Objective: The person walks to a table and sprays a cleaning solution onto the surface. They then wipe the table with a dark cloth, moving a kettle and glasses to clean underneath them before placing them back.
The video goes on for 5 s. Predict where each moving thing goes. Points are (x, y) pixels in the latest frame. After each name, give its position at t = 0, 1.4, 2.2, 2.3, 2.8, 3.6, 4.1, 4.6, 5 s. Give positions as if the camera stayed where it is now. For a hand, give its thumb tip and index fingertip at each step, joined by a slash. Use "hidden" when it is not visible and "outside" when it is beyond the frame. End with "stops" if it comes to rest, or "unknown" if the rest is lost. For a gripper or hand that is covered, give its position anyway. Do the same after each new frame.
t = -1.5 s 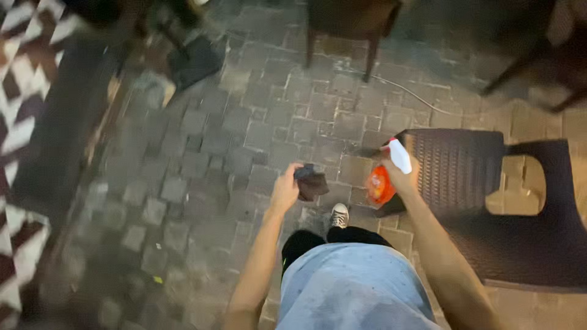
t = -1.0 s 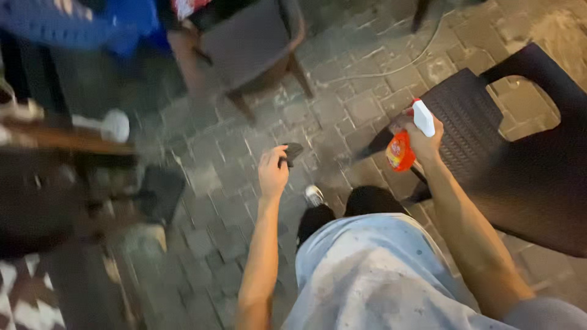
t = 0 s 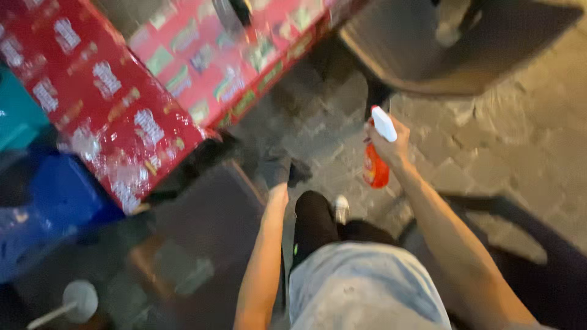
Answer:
orange spray bottle with white trigger head: (378, 154) outside outside outside (331, 0) outside (332, 3) outside outside
dark wiping cloth: (285, 171) outside outside outside outside outside outside outside outside
left hand: (289, 173)/(285, 167) outside outside outside outside outside outside outside outside
right hand: (367, 125)/(369, 119) outside outside outside outside outside outside outside outside

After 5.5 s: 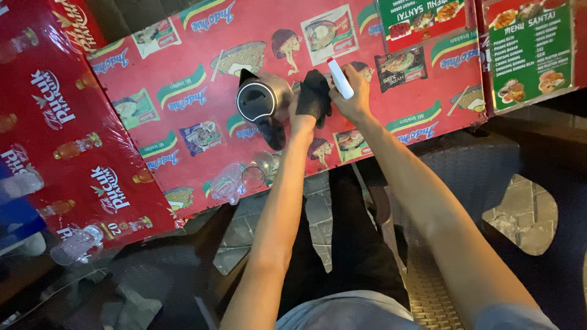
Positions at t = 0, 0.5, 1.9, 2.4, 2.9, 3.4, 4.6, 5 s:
orange spray bottle with white trigger head: (343, 94) (329, 75) (313, 74) stops
dark wiping cloth: (315, 97) (310, 93) (386, 82) (430, 74) (451, 94) (360, 77) (430, 73) (423, 72)
left hand: (311, 77)/(318, 80) (297, 68)/(323, 81) (362, 99)/(348, 84) (358, 86)/(352, 69) (354, 86)/(348, 72) (354, 88)/(348, 74) (362, 80)/(353, 65) (368, 73)/(360, 56)
right hand: (326, 81)/(333, 68) (303, 62)/(315, 39) (370, 81)/(382, 55) (423, 68)/(445, 48) (446, 90)/(462, 70) (360, 86)/(361, 64) (422, 73)/(428, 57) (411, 89)/(417, 64)

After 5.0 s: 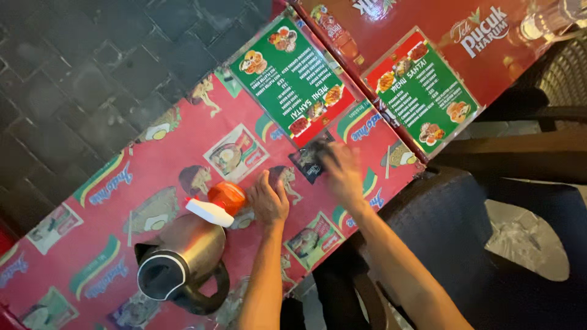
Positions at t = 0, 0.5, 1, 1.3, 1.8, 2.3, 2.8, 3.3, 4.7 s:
dark wiping cloth: (330, 156) (274, 167) (340, 107) (260, 154) (344, 124) (355, 147) (347, 161) (344, 155) (343, 150)
left hand: (281, 176)/(265, 165) (280, 179)/(264, 169) (283, 180)/(265, 169) (282, 182)/(264, 174) (288, 181)/(269, 174) (278, 184)/(268, 176) (280, 188)/(268, 182) (280, 181)/(264, 173) (279, 153)/(263, 138)
right hand: (329, 173)/(321, 152) (268, 168)/(257, 150) (330, 107)/(332, 88) (260, 166)/(247, 154) (331, 131)/(333, 118) (359, 150)/(363, 142) (348, 162)/(354, 158) (345, 162)/(350, 157) (335, 154)/(340, 149)

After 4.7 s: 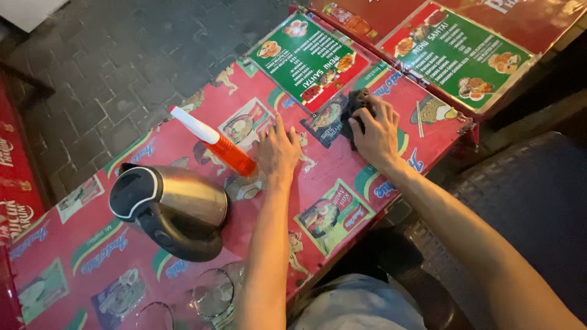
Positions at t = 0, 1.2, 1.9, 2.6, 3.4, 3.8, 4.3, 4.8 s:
dark wiping cloth: (360, 114) (355, 102) (388, 111) (427, 105) (343, 92) (250, 115) (320, 181) (266, 125)
left hand: (293, 129)/(276, 115) (289, 145)/(276, 132) (288, 157)/(280, 142) (283, 155)/(280, 142) (272, 154)/(266, 141) (264, 158)/(260, 145) (264, 161)/(259, 151) (258, 158)/(257, 147)
right hand: (351, 121)/(356, 113) (352, 117)/(361, 97) (388, 130)/(380, 107) (408, 129)/(412, 106) (335, 113)/(339, 89) (246, 136)/(235, 117) (329, 207)/(312, 192) (271, 147)/(258, 134)

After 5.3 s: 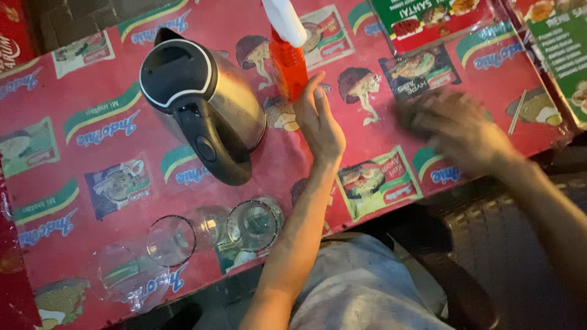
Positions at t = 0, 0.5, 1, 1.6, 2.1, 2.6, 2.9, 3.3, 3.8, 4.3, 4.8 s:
dark wiping cloth: (424, 116) (363, 150) (368, 140) (395, 84) (460, 25) (403, 95) (364, 76) (406, 116) (335, 184) (400, 128) (409, 168)
left hand: (319, 91)/(322, 75) (335, 91)/(339, 81) (348, 95)/(352, 83) (373, 102)/(372, 88) (363, 100)/(362, 89) (358, 104)/(360, 93) (357, 104)/(361, 95) (359, 109)/(365, 103) (365, 115)/(370, 109) (379, 118)/(370, 99) (395, 142)/(384, 135)
right hand: (436, 150)/(420, 123) (374, 182)/(355, 157) (362, 171)/(354, 148) (389, 118)/(386, 89) (438, 39)/(453, 13) (417, 123)/(402, 102) (366, 120)/(364, 88) (425, 142)/(409, 120) (353, 204)/(351, 197) (403, 140)/(398, 110) (408, 153)/(407, 145)

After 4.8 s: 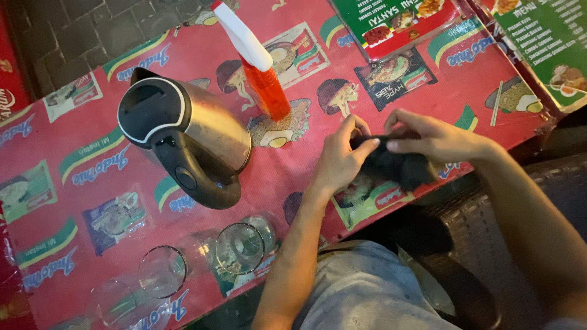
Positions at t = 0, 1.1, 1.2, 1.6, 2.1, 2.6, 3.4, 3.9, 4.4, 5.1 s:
dark wiping cloth: (394, 163) (429, 66) (370, 102) (452, 84) (462, 129) (367, 182) (381, 112) (378, 142) (354, 146) (388, 140)
left hand: (377, 140)/(365, 133) (344, 118)/(323, 93) (343, 117)/(326, 95) (354, 121)/(357, 111) (352, 121)/(356, 119) (328, 122)/(334, 123) (325, 151)/(327, 146) (352, 160)/(314, 115) (366, 164)/(332, 114) (373, 171)/(343, 118)
right hand: (393, 148)/(391, 141) (389, 69)/(408, 30) (346, 135)/(342, 99) (436, 92)/(442, 61) (453, 147)/(456, 116) (380, 202)/(351, 185) (376, 121)/(361, 99) (376, 154)/(360, 125) (338, 191)/(324, 164) (385, 175)/(376, 140)

